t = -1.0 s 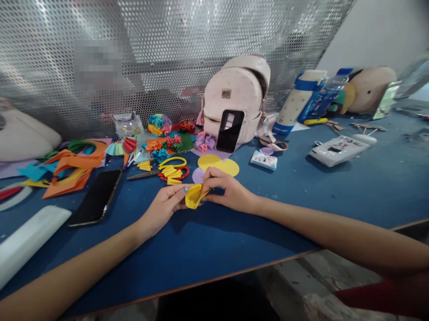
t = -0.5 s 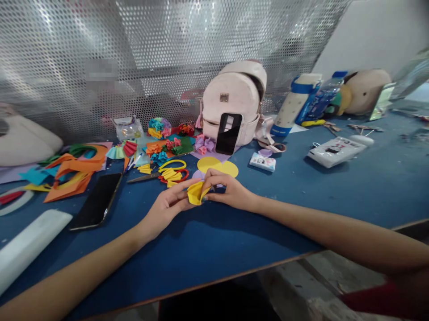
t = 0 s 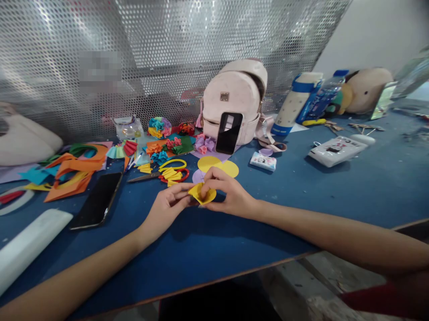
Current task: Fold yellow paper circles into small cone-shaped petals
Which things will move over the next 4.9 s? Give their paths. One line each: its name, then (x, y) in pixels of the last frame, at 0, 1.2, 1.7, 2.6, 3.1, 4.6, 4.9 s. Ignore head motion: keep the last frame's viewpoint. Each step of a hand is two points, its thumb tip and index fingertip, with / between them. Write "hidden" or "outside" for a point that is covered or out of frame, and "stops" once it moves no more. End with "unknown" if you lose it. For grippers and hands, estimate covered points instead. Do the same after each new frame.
left hand: (198, 197)/(200, 187) (196, 198)/(197, 193) (196, 197)/(196, 193) (194, 199)/(195, 197) (195, 200)/(197, 198) (198, 200)/(194, 203) (199, 196)/(189, 201)
right hand: (200, 204)/(203, 199) (201, 199)/(201, 200) (203, 201)/(205, 201) (207, 188)/(208, 197) (201, 202)/(205, 196) (202, 193)/(206, 197) (209, 195)/(193, 202)

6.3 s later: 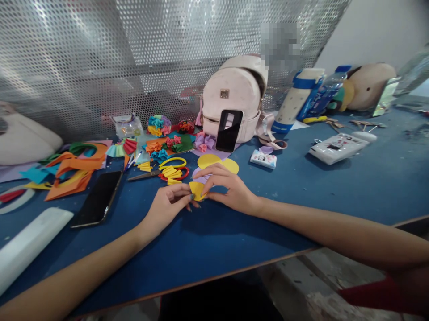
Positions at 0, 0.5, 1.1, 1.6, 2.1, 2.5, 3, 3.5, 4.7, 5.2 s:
folded yellow paper circle: (197, 191) (199, 193) (199, 192) (199, 190) (195, 194) (197, 203) (200, 208) (195, 199) (201, 208) (202, 211)
left hand: (196, 197)/(198, 196) (194, 205)/(200, 203) (196, 200)/(197, 209) (196, 195)/(193, 211) (192, 198)/(187, 216) (192, 205)/(189, 200) (194, 208)/(196, 212) (190, 202)/(193, 205) (195, 206)/(197, 208) (195, 208)/(198, 212)
right hand: (201, 195)/(204, 196) (200, 192)/(203, 194) (197, 195)/(205, 195) (197, 196)/(202, 206) (206, 186)/(209, 198) (213, 174)/(213, 172) (212, 177)/(213, 177) (209, 191)/(203, 191) (203, 210)/(205, 209) (204, 214)/(205, 215)

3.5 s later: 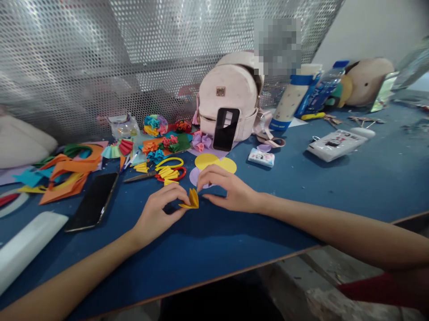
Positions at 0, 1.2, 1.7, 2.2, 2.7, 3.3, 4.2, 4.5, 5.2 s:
folded yellow paper circle: (192, 201) (198, 210) (198, 213) (198, 213) (197, 209) (197, 207) (196, 212) stops
left hand: (186, 204)/(189, 207) (191, 207)/(193, 210) (192, 210)/(194, 214) (193, 210)/(195, 212) (190, 207)/(190, 202) (191, 205)/(193, 203) (194, 210)/(196, 202) (193, 209)/(196, 206) (192, 206)/(196, 209)
right hand: (206, 192)/(200, 192) (199, 211)/(201, 211) (200, 216)/(201, 217) (201, 216)/(203, 218) (202, 210)/(203, 214) (203, 209)/(204, 215) (202, 209)/(204, 213) stops

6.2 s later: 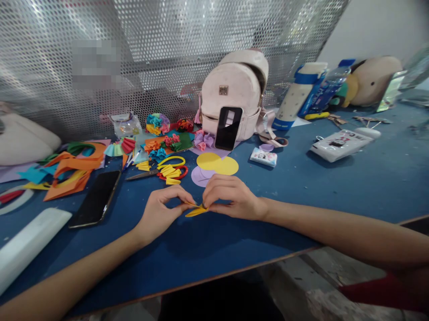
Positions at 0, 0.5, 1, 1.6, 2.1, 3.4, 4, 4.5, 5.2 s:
folded yellow paper circle: (197, 210) (199, 208) (202, 207) (205, 206) (201, 205) (205, 226) (196, 212) stops
left hand: (194, 203)/(193, 206) (201, 220)/(199, 204) (194, 204)/(199, 209) (195, 207)/(201, 210) (194, 204)/(200, 208) (204, 227)/(200, 211) (191, 198)/(198, 203) (193, 204)/(194, 202) (194, 201)/(194, 208)
right hand: (205, 208)/(207, 210) (205, 205)/(208, 208) (202, 207)/(204, 208) (201, 215)/(203, 207) (206, 201)/(202, 204) (212, 176)/(212, 177) (206, 199)/(203, 201) stops

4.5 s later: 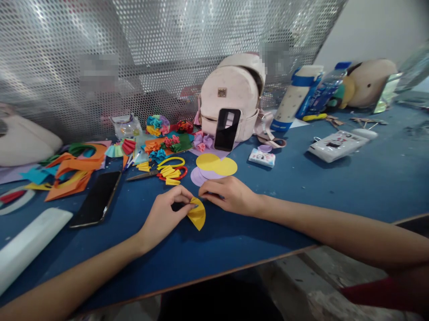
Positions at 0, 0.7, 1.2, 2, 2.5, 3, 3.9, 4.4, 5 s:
left hand: (192, 204)/(193, 202) (193, 201)/(193, 208) (194, 205)/(193, 209) (190, 203)/(189, 209) (194, 207)/(187, 212) (194, 204)/(194, 209) (197, 212)/(189, 212) (200, 215)/(188, 213) (192, 208)/(188, 214)
right hand: (202, 195)/(201, 199) (203, 198)/(201, 202) (204, 200)/(200, 203) (200, 197)/(199, 200) (197, 203)/(197, 205) (200, 200)/(199, 206) (199, 199)/(200, 204) (195, 207)/(197, 210) (198, 203)/(197, 208)

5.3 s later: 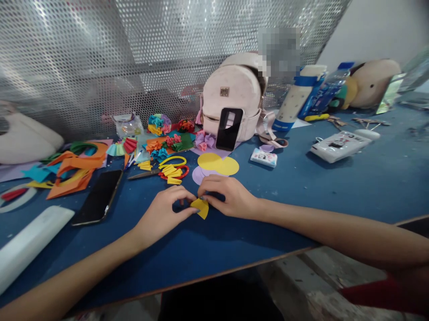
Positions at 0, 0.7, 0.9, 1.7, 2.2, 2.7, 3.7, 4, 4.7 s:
folded yellow paper circle: (200, 208) (200, 211) (201, 211) (202, 208) (201, 209) (202, 208) (188, 197) (189, 194) (196, 206)
left hand: (196, 207)/(197, 206) (191, 203)/(190, 211) (193, 203)/(192, 208) (195, 204)/(194, 210) (192, 203)/(193, 211) (191, 205)/(190, 214) (184, 190)/(186, 191) (184, 190)/(186, 189) (192, 200)/(198, 201)
right hand: (205, 195)/(202, 202) (206, 200)/(201, 203) (208, 199)/(202, 203) (207, 197)/(204, 201) (206, 198)/(204, 202) (208, 199)/(205, 204) (208, 185)/(200, 189) (208, 179)/(203, 184) (203, 195)/(202, 197)

